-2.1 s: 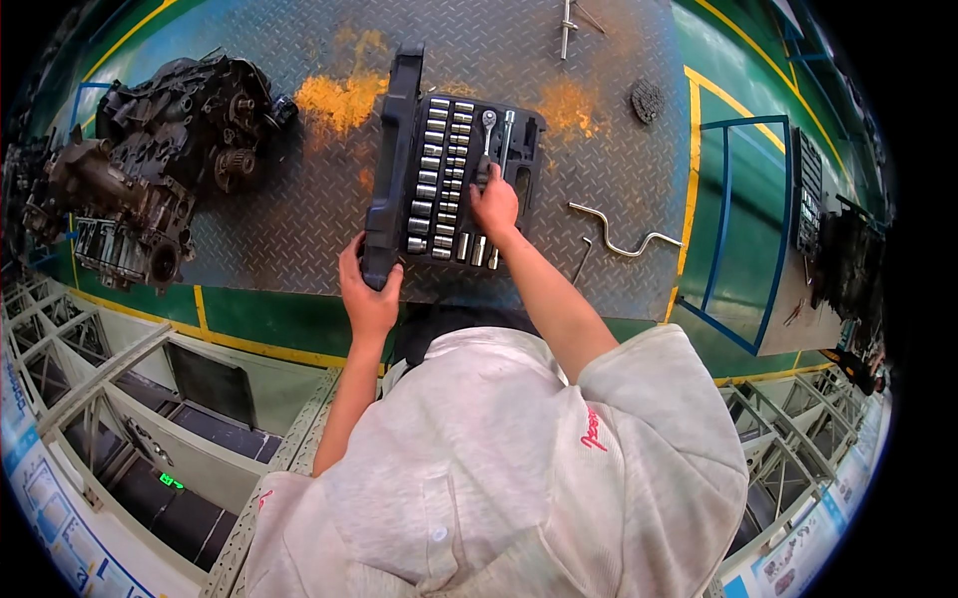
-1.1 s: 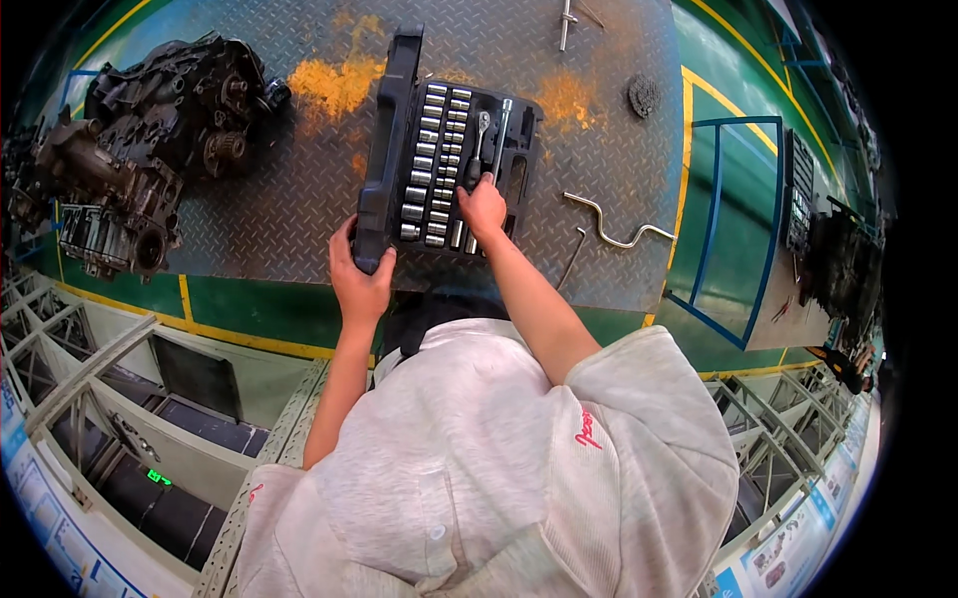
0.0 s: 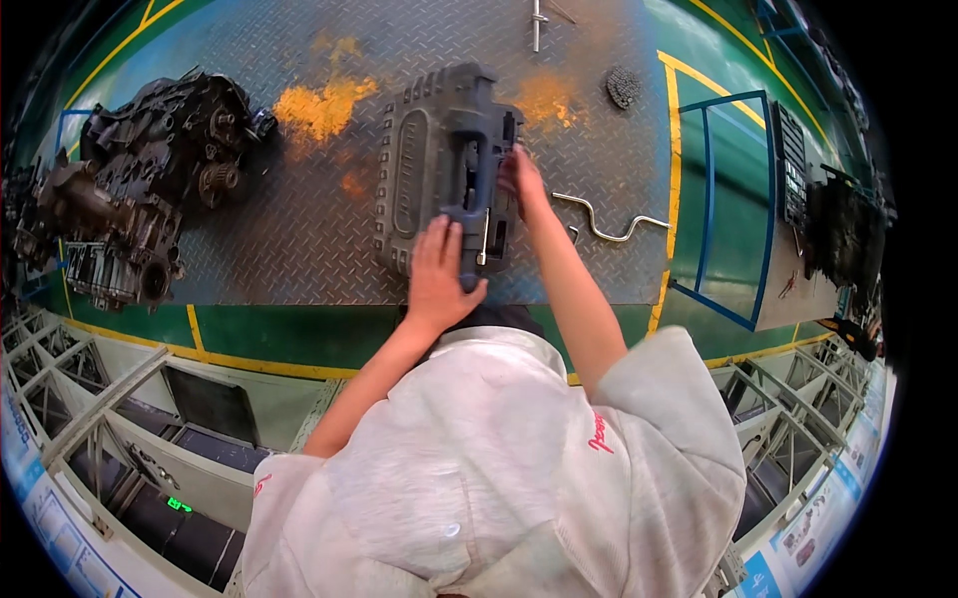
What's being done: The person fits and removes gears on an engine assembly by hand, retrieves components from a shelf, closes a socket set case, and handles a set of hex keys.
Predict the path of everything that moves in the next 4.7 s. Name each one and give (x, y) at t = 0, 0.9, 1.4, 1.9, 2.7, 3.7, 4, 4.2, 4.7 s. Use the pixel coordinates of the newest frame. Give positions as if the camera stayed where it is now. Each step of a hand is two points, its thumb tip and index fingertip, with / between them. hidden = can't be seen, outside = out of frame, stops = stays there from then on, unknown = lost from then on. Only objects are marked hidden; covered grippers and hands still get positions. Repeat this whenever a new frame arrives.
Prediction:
dark plastic socket set case: (446, 176) (459, 164) (474, 192) (452, 212) (448, 209) (434, 200) stops
chrome crank speed handle: (609, 235) (609, 235) (609, 235) (609, 235) (609, 235) (601, 242) (619, 241) (579, 271) (477, 297)
small dark metal engine part: hidden hidden (389, 98) (389, 98) (398, 94) (569, 107) stops
left hand: (479, 280)/(458, 226) (484, 192)/(477, 159) (493, 214)/(502, 181) (380, 213)/(363, 222) (409, 98)/(398, 89) (534, 234)/(538, 212) (518, 274)/(523, 240) (531, 312)/(537, 284) (442, 337)/(431, 328)
right hand: (515, 146)/(504, 155) (504, 187)/(511, 190) (505, 224)/(509, 230) (464, 261)/(463, 272) (499, 281)/(488, 292) (624, 234)/(623, 237) (639, 218)/(638, 230) (596, 243)/(593, 264) (482, 277)/(468, 292)

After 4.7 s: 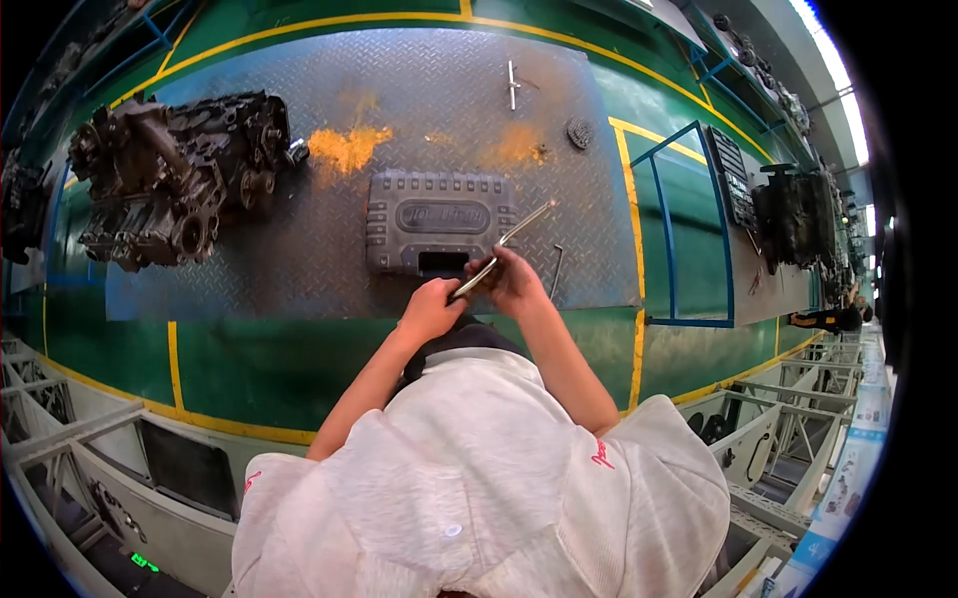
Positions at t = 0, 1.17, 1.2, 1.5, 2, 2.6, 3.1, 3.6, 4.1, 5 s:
chrome crank speed handle: (498, 251) (440, 231) stops
hex key set in red holder: hidden hidden hidden hidden hidden hidden hidden (148, 199) (168, 187) (144, 200)
left hand: (469, 300)/(457, 297) (409, 266)/(406, 257) (401, 274)/(398, 266) (325, 356)/(321, 352) (277, 444)/(273, 441) (262, 423)/(262, 422) (164, 363)/(165, 362) (138, 240)/(141, 239) (180, 206)/(176, 197) (156, 193)/(156, 202)
right hand: (497, 247)/(488, 258) (559, 270)/(565, 273) (563, 277)/(568, 279) (565, 271)/(568, 271) (565, 264)/(575, 266) (485, 321)/(501, 316) (243, 318)/(249, 311) (245, 364)/(248, 366) (190, 454)/(198, 459) (171, 451)/(172, 453)

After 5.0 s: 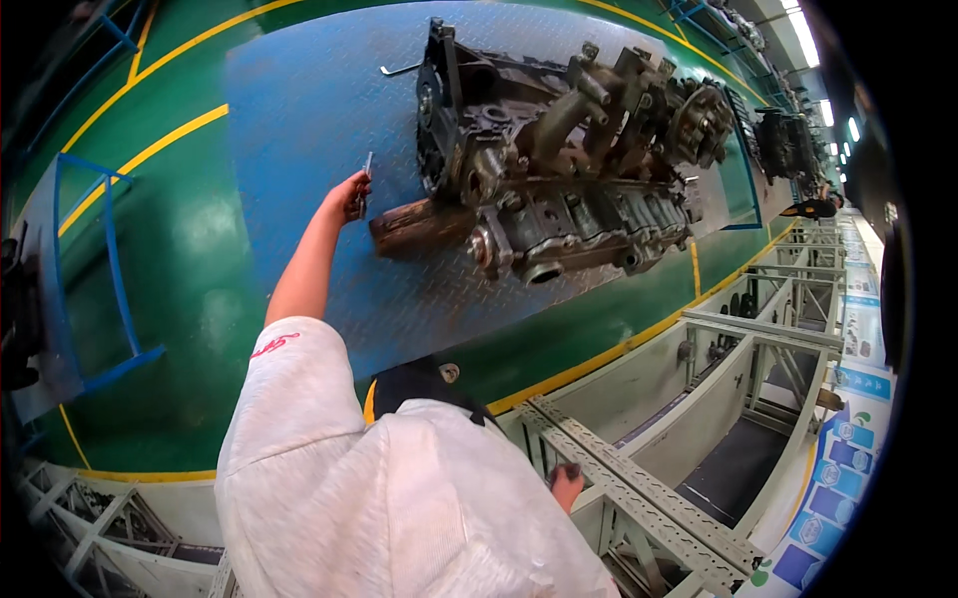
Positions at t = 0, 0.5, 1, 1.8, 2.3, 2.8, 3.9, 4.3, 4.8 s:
long silver hex key: hidden (499, 441) (352, 528) (117, 426) (121, 225) hidden hidden hidden hidden
hex key set in red holder: (364, 187) (365, 393) (286, 493) (90, 392) (93, 202) (158, 78) (212, 23) (220, 1) outside
large silver hex key: (400, 70) (400, 70) (400, 70) (400, 70) (400, 70) (400, 70) (426, 70) (398, 41) outside
left hand: (366, 176)/(366, 189) (331, 353)/(358, 358) (265, 454)/(299, 445) (98, 362)/(113, 368) (105, 196)/(121, 198) (173, 88)/(184, 94) (213, 31)/(217, 39) (229, 13)/(225, 20) outside/(204, 2)
right hand: (560, 467)/(563, 467) (515, 448)/(518, 446) (359, 530)/(358, 530) (124, 435)/(121, 435) (97, 216)/(103, 216) (150, 72)/(176, 47) (410, 82)/(416, 86) (393, 54)/(403, 64) (154, 13)/(157, 14)

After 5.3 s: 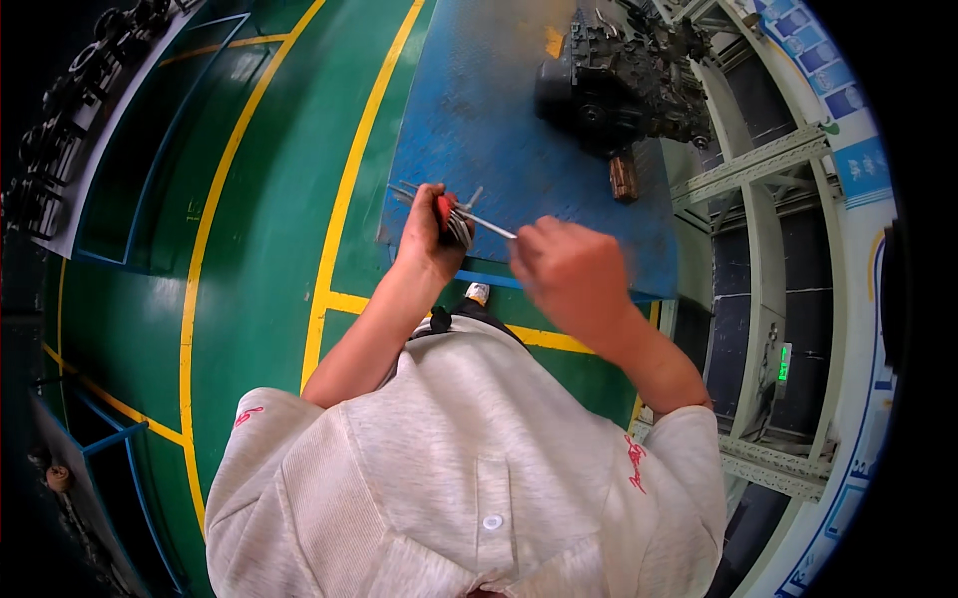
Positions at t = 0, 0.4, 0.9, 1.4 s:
hex key set in red holder: (448, 217) (483, 221) (504, 242) (675, 337)
left hand: (438, 183)/(444, 194) (480, 199)/(486, 213) (503, 223)/(515, 231) (678, 328)/(674, 344)
right hand: (520, 250)/(533, 250) (482, 241)/(505, 177) (512, 254)/(521, 230) (670, 358)/(678, 347)

